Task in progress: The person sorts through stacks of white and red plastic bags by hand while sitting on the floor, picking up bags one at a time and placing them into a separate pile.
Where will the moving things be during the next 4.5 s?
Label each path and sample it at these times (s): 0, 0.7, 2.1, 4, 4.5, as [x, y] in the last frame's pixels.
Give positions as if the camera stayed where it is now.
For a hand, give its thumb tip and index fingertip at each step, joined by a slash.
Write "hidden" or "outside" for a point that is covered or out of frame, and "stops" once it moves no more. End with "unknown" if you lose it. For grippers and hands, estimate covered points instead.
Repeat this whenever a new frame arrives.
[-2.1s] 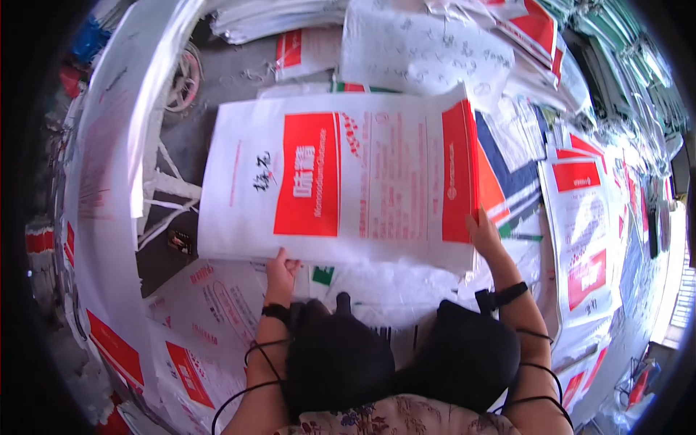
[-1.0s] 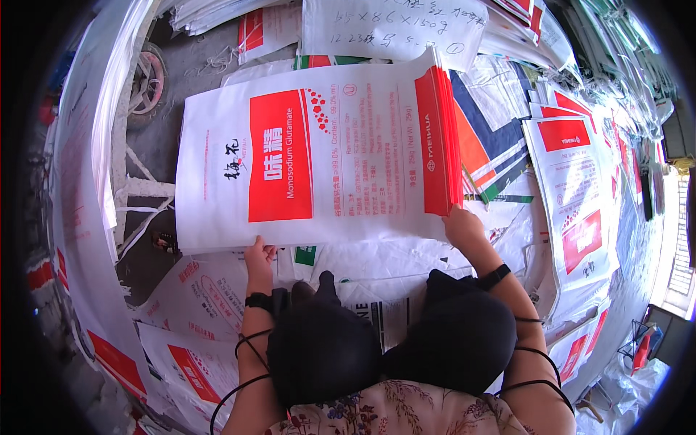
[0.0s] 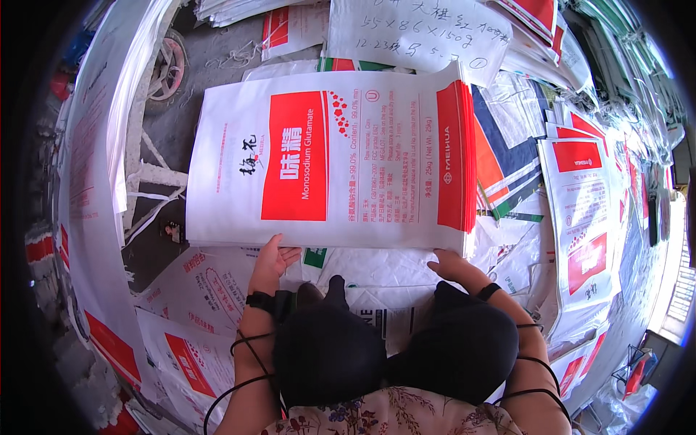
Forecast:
stack of white and red bags: [331, 158] [308, 162] stops
white and red MSG bag: [201, 372] [201, 372] [212, 390] stops
left hand: [280, 232]/[289, 234] [289, 267]/[285, 261] [281, 375]/[271, 369] [277, 386]/[264, 381] [271, 387]/[265, 382]
right hand: [428, 265]/[434, 253] [483, 236]/[474, 226] [384, 353]/[356, 329] [342, 379]/[327, 340] [341, 381]/[327, 342]

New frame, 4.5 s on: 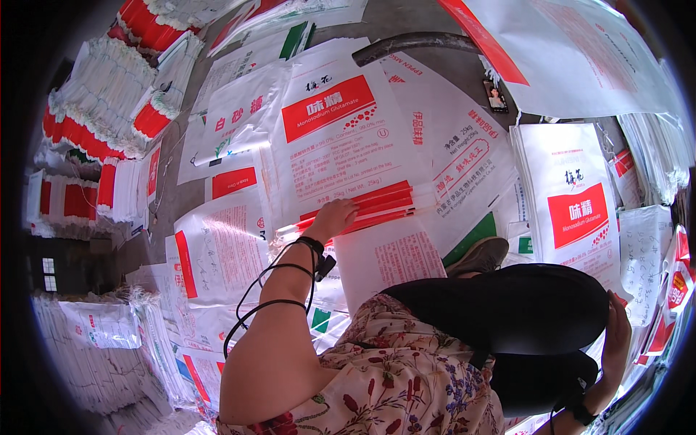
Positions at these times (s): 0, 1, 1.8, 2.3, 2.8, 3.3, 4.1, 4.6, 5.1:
white and red MSG bag: [338, 140] [337, 131] [335, 125] [477, 132] [589, 286] [677, 307] [637, 270] [623, 260] [602, 246]
left hand: [356, 217]/[356, 208] [338, 177]/[339, 168] [348, 166]/[349, 162] [478, 206]/[497, 204] [627, 263]/[636, 249] unknown
right hand: [616, 309]/[611, 293] [615, 309]/[611, 294] [614, 312]/[610, 294] [618, 308]/[648, 275] [644, 285]/[649, 277] unknown

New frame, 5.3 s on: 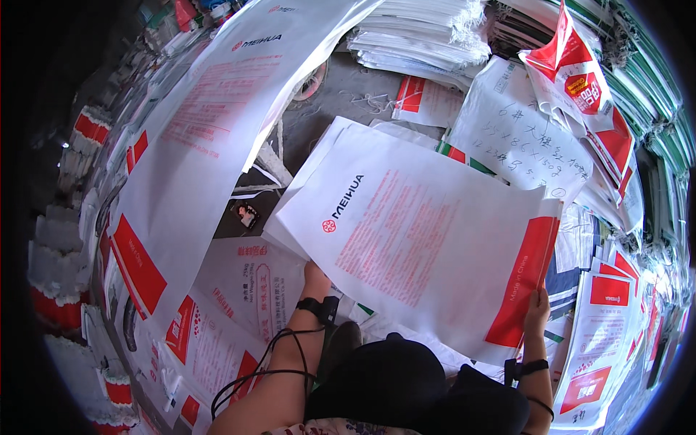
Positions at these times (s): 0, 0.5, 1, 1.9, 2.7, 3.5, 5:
stack of white and red bags: hidden hidden hidden [428, 238] [431, 235] [425, 238] [377, 248]
white and red MSG bag: [419, 241] [424, 249] [416, 245] [435, 232] [440, 228] [431, 232] [384, 237]
bundle of white and red bags: [196, 147] [196, 147] [196, 147] [196, 147] [196, 147] [196, 147] [215, 158]
left hand: [320, 249]/[329, 245] [318, 252]/[307, 248] [293, 258]/[313, 254] [307, 238]/[308, 238] [300, 234]/[305, 238] [308, 248]/[309, 248] [197, 289]/[208, 278]
right hand: [537, 292]/[535, 287] [551, 304]/[551, 300] [541, 304]/[538, 302] [527, 292]/[531, 286] [502, 311]/[519, 288] [503, 321]/[518, 296] [553, 281]/[550, 265]

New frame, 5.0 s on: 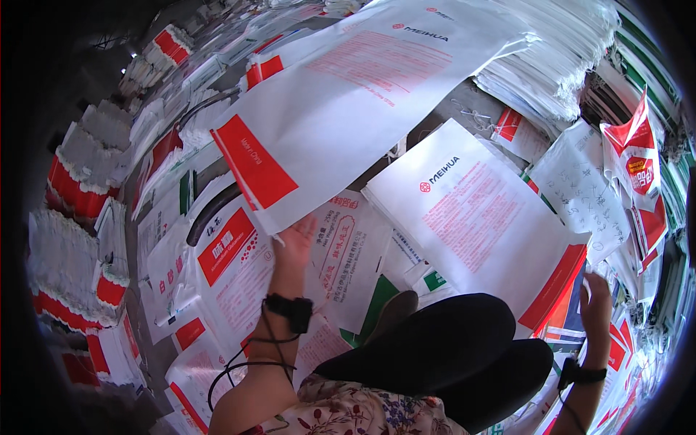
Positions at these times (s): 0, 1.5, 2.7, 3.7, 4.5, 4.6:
bundle of white and red bags: [353, 103] [304, 93] [309, 71] [363, 132] [355, 122] [352, 121]
white and red MSG bag: [353, 92] [378, 83] [407, 68] [392, 61] [382, 95] [380, 97]
left hand: [286, 211]/[298, 206] [278, 124]/[273, 125] [262, 93]/[266, 82] [311, 169]/[313, 158] [321, 195]/[325, 178] [320, 196]/[324, 179]
right hand: [585, 287]/[585, 275] [463, 125]/[456, 131] [487, 109]/[483, 114] [449, 47]/[441, 37] [380, 212]/[364, 192] [376, 216]/[365, 196]

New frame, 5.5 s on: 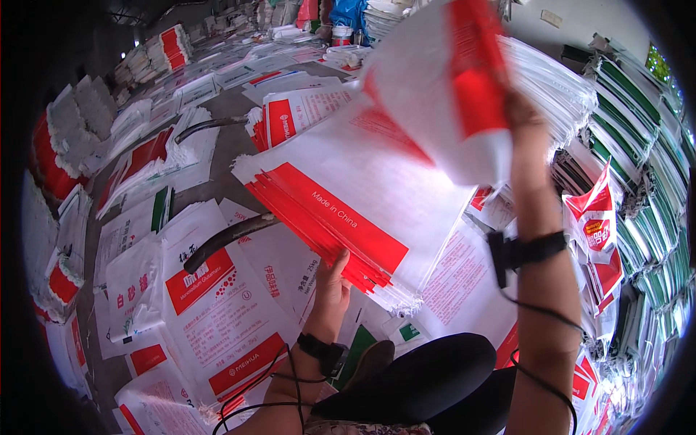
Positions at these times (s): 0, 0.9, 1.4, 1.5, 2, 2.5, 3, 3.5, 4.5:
bundle of white and red bags: [375, 190] [371, 160] [346, 162] [340, 162] [344, 163] [344, 163] [394, 182] [464, 166] [390, 189]
white and red MSG bag: [435, 92] [461, 178] [445, 182] [443, 183] [442, 177] [454, 109] [413, 154] [457, 155] [405, 159]
left hand: [349, 249]/[345, 233] [383, 231]/[393, 226] [351, 210]/[355, 205] [347, 212]/[350, 208] [393, 224]/[369, 196] [405, 102]/[411, 105] [364, 218]/[361, 216] [369, 232]/[368, 214] [345, 239]/[342, 224]
right hand: [514, 110]/[505, 92] [412, 245]/[408, 228] [457, 290]/[450, 258] [454, 288]/[447, 259] [468, 256]/[465, 250] [480, 236]/[480, 209] [468, 250]/[484, 227] [381, 242]/[384, 231] [397, 248]/[376, 226]

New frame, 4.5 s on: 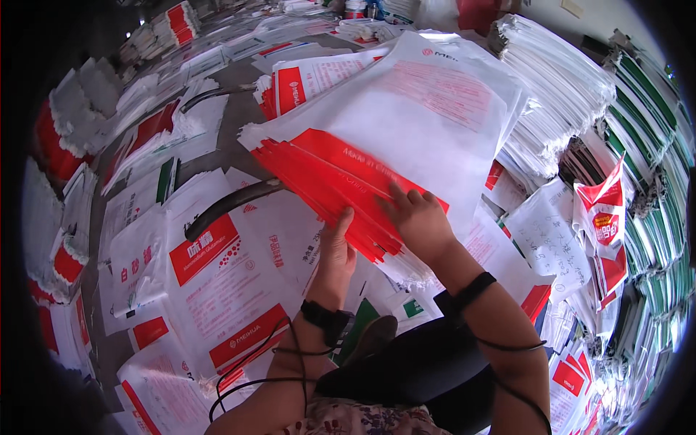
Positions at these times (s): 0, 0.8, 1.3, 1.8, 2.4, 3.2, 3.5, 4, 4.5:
bundle of white and red bags: [397, 158] [390, 155] [388, 153] [386, 151] [368, 153] [383, 149] [363, 152] [382, 150] [365, 149]
white and red MSG bag: [413, 128] [405, 121] [403, 124] [404, 125] [413, 73] [405, 115] [431, 64] [400, 123] [415, 65]
right hand: [403, 220]/[381, 196] [409, 203]/[397, 179] [418, 211]/[401, 193] [388, 231]/[388, 210] [469, 164]/[426, 126] [425, 202]/[408, 182] [478, 161]/[434, 120] [386, 229]/[382, 208] [471, 173]/[431, 137]

